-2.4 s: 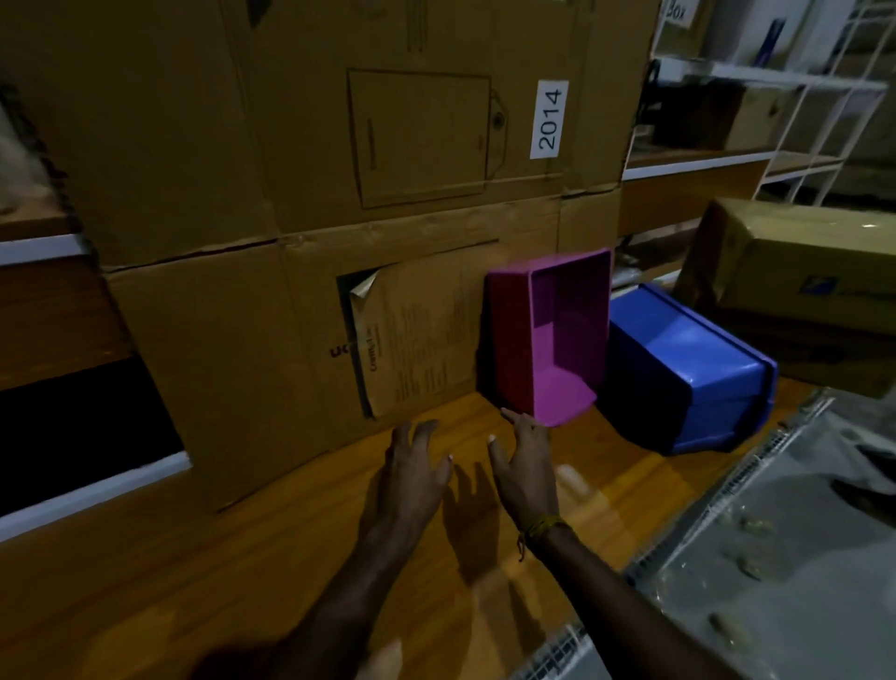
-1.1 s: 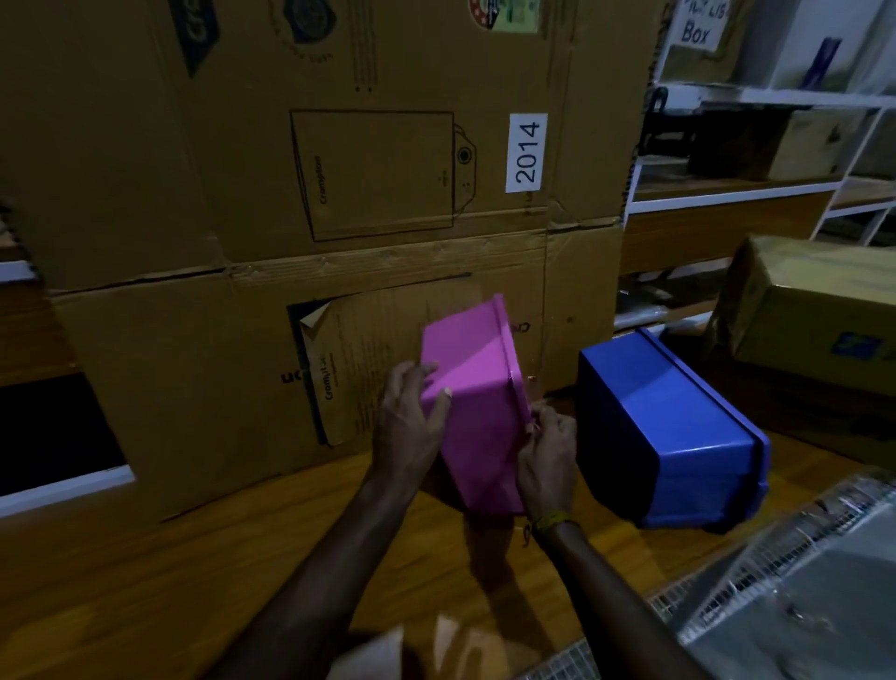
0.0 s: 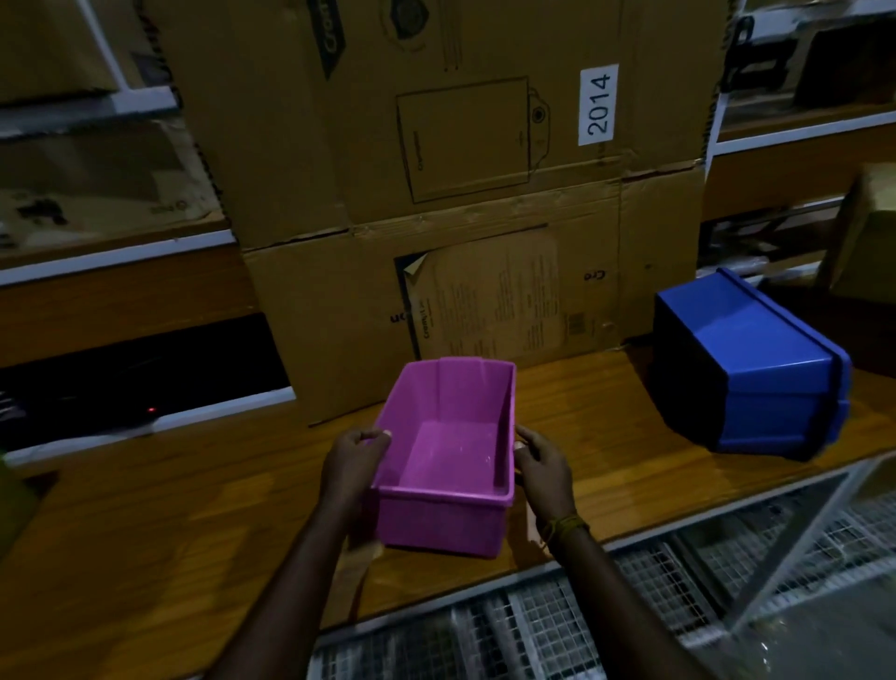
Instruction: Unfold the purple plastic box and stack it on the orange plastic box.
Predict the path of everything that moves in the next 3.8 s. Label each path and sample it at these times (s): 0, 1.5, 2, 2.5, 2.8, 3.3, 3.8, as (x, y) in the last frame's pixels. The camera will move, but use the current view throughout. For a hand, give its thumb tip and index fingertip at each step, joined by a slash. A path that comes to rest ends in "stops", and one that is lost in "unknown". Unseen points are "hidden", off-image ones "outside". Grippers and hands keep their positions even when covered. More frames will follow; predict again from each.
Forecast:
purple plastic box: (448, 451) (158, 553) (97, 557) (31, 578) (16, 589) outside outside
left hand: (391, 433)/(389, 439) (92, 601)/(106, 576) (74, 601)/(90, 569) (66, 623)/(80, 594) (43, 598)/(50, 588) (25, 630)/(30, 625) (35, 617)/(63, 591)
right hand: (514, 445)/(510, 426) (273, 495)/(276, 473) (212, 519)/(227, 502) (70, 655)/(107, 613) (127, 663)/(123, 631) (140, 615)/(148, 604) (116, 602)/(164, 569)

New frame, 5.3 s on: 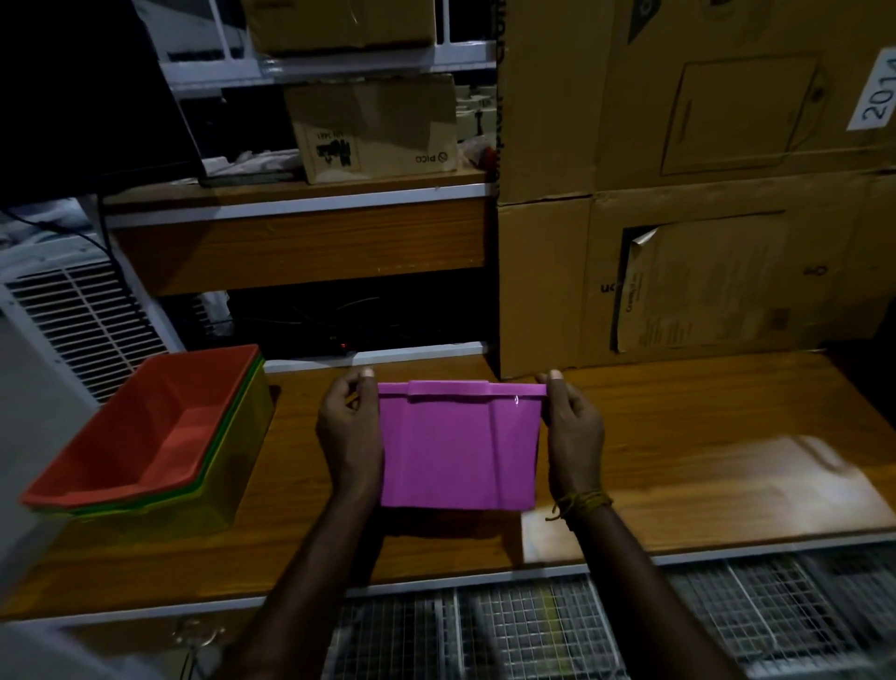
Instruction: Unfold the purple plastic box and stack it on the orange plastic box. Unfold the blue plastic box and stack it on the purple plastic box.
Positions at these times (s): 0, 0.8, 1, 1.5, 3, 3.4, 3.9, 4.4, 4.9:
purple plastic box: (459, 443) (454, 447) (456, 447) (420, 452) (196, 398) (208, 411) (185, 403) stops
left hand: (364, 376)/(373, 376) (405, 450)/(401, 443) (413, 448)/(406, 438) (355, 422)/(353, 419) (42, 392)/(49, 394) (72, 421)/(77, 424) (164, 416)/(169, 407) (396, 409)/(391, 385) (623, 438)/(615, 407)
right hand: (554, 375)/(531, 400) (529, 435)/(521, 436) (518, 431)/(512, 430) (433, 423)/(439, 423) (124, 381)/(144, 380) (154, 416)/(170, 411) (203, 420)/(213, 405) (428, 412)/(433, 394) (660, 439)/(665, 418)

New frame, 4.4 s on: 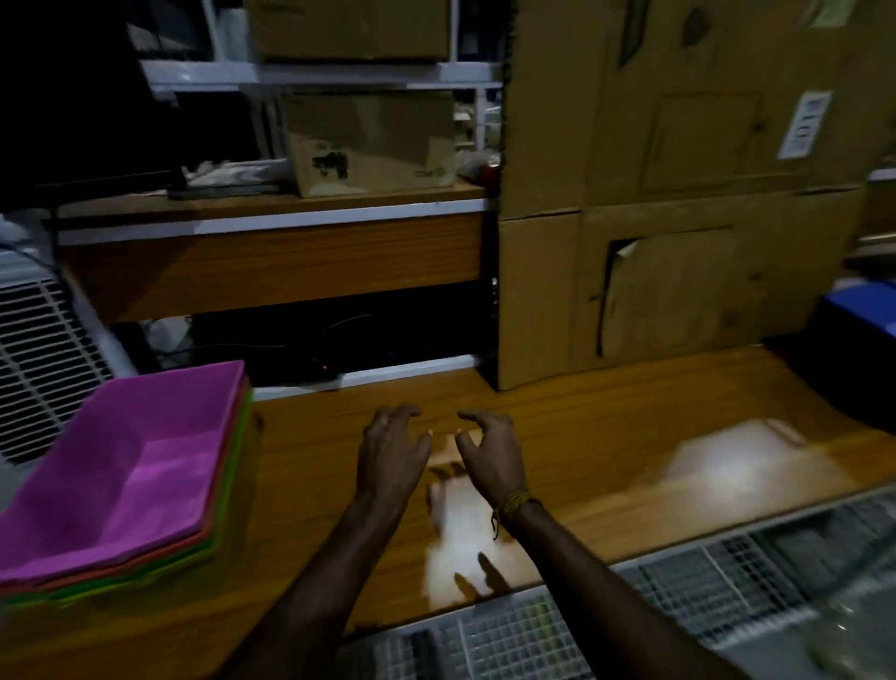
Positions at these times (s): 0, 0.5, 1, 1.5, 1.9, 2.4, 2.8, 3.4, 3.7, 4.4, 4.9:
blue plastic box: (861, 348) (861, 348) (861, 348) (861, 348) outside (877, 363) (831, 366) (708, 398) (662, 415) (610, 428) (588, 427)
left hand: (438, 428)/(428, 404) (656, 437)/(642, 408) (777, 431)/(763, 406) (863, 379)/(850, 362) outside outside outside/(882, 346) (726, 393)/(713, 387) (676, 406)/(660, 397) (657, 443)/(629, 428) (718, 470)/(694, 460)
right hand: (473, 429)/(472, 410) (691, 434)/(689, 414) (824, 432)/(832, 415) outside outside outside outside (817, 412)/(808, 411) (788, 415)/(787, 403) (740, 424)/(727, 410) (701, 437)/(696, 415)

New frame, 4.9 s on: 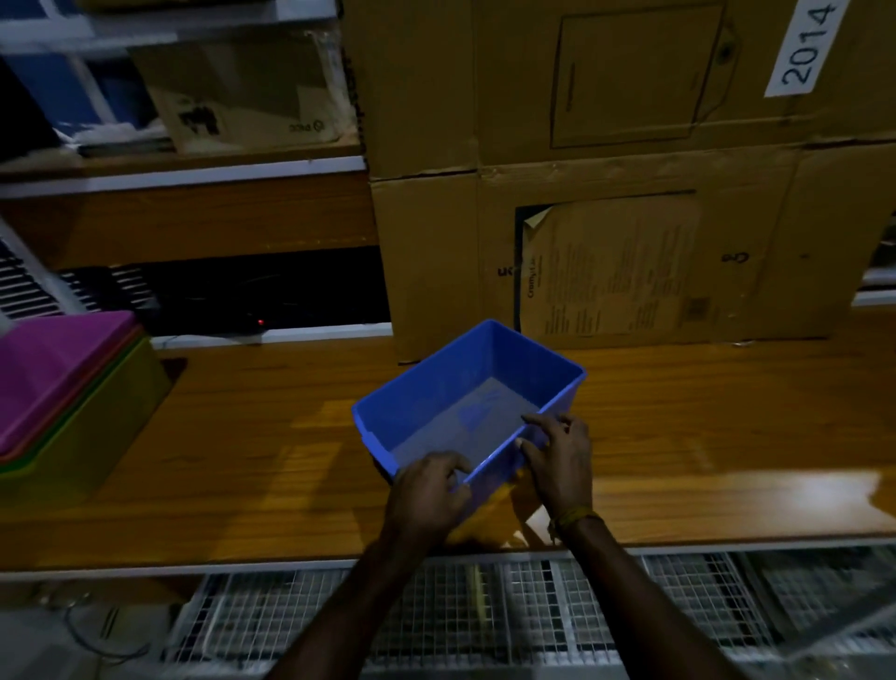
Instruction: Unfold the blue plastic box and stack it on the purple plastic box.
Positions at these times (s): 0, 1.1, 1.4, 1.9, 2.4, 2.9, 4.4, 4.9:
blue plastic box: (469, 414) (372, 408) (371, 421) (364, 438) (354, 426) (341, 415) (274, 437) (287, 444)
left hand: (469, 486)/(470, 470) (363, 492)/(378, 456) (336, 484)/(348, 483) (275, 476)/(284, 461) (263, 466)/(278, 453) (320, 467)/(314, 453) (192, 448)/(203, 436) (175, 439)/(181, 424)
right hand: (521, 445)/(526, 420) (388, 476)/(381, 461) (407, 480)/(401, 462) (400, 470)/(404, 454) (404, 442)/(408, 424) (383, 426)/(403, 410) (286, 441)/(307, 414) (270, 463)/(285, 449)

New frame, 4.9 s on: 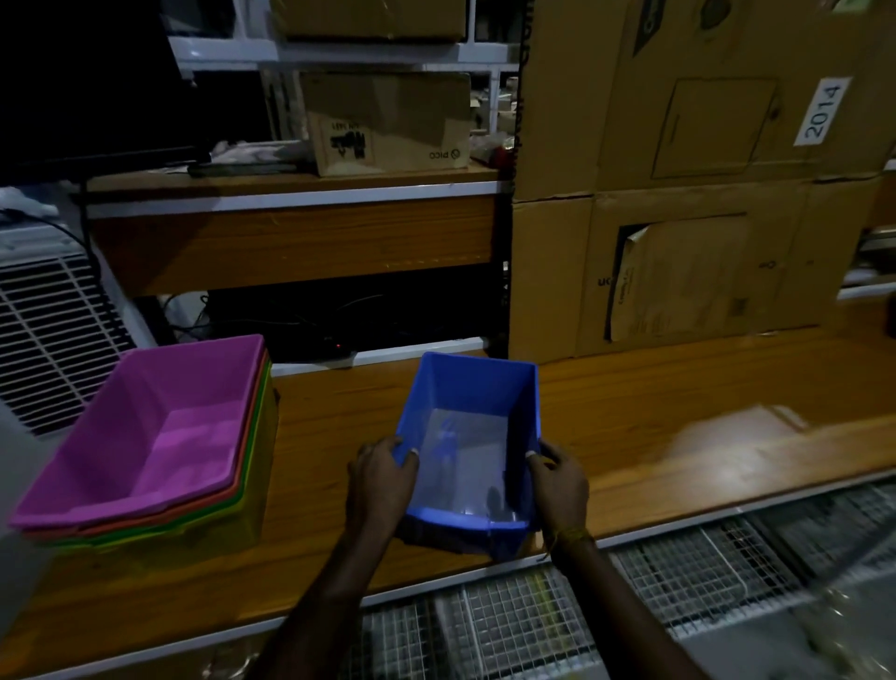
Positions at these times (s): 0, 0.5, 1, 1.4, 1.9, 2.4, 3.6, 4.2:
blue plastic box: (469, 451) (484, 449) (497, 433) (477, 422) (344, 356) (144, 342) (129, 416) (142, 422)
left hand: (410, 449)/(398, 436) (438, 442)/(428, 423) (454, 379)/(438, 377) (436, 382)/(421, 373) (285, 334)/(281, 327) (64, 313)/(73, 324) (69, 422)/(72, 424) (87, 437)/(84, 431)
right hand: (533, 454)/(533, 442) (549, 434)/(546, 427) (547, 368)/(541, 377) (515, 375)/(514, 370) (386, 329)/(392, 320) (176, 314)/(197, 307) (169, 426)/(186, 410) (188, 439)/(202, 421)

